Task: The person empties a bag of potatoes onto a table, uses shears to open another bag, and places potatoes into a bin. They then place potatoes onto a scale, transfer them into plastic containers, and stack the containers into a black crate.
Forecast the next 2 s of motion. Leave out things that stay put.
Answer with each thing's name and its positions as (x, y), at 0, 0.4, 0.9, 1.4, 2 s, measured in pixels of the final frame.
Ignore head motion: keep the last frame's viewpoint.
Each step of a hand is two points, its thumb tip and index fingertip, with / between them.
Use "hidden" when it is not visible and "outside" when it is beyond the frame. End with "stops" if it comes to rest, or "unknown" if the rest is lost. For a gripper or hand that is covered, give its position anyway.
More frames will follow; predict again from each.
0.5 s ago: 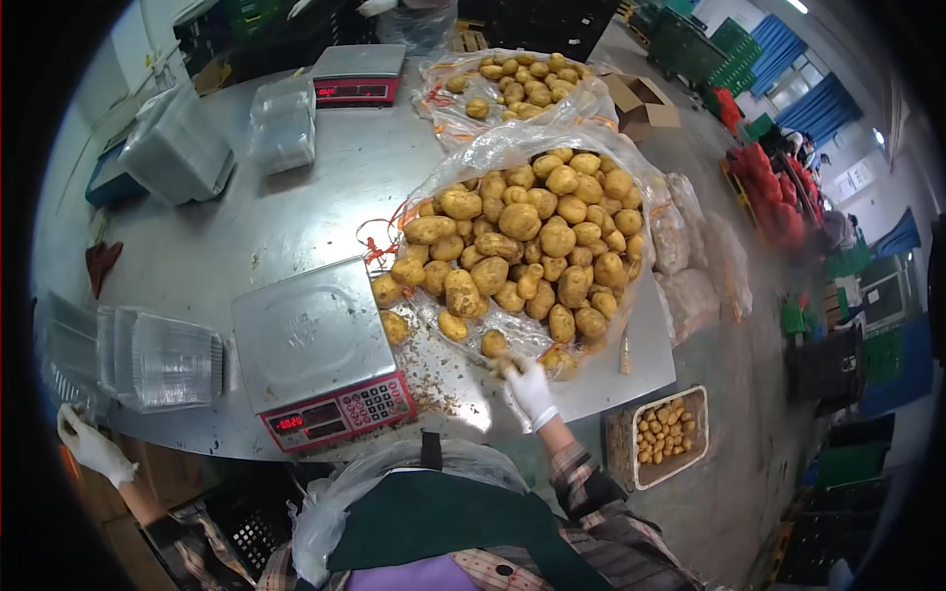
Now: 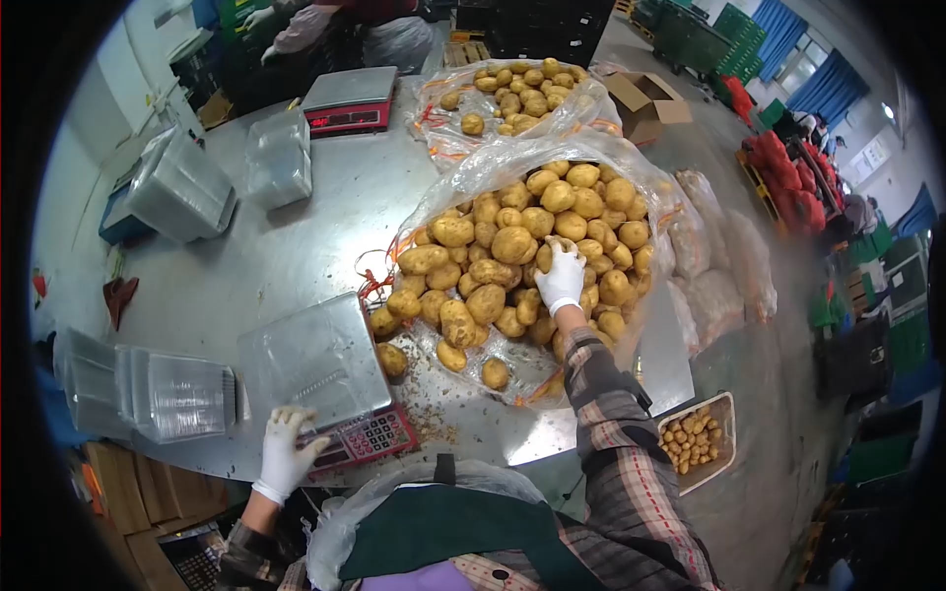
large oblong potato: (423, 260) (424, 258) (412, 261) (380, 308) (287, 399)
oval yellow potato: (551, 256) (590, 240) (561, 240) (525, 271) (332, 404)
left hand: (321, 440)/(314, 419) (422, 277)/(416, 255) (417, 228)/(423, 221) (376, 277)/(394, 266) (321, 412)/(292, 382)
right hand: (539, 271)/(552, 238) (604, 211)/(593, 214) (569, 229)/(577, 223) (512, 281)/(534, 246) (379, 331)/(383, 295)

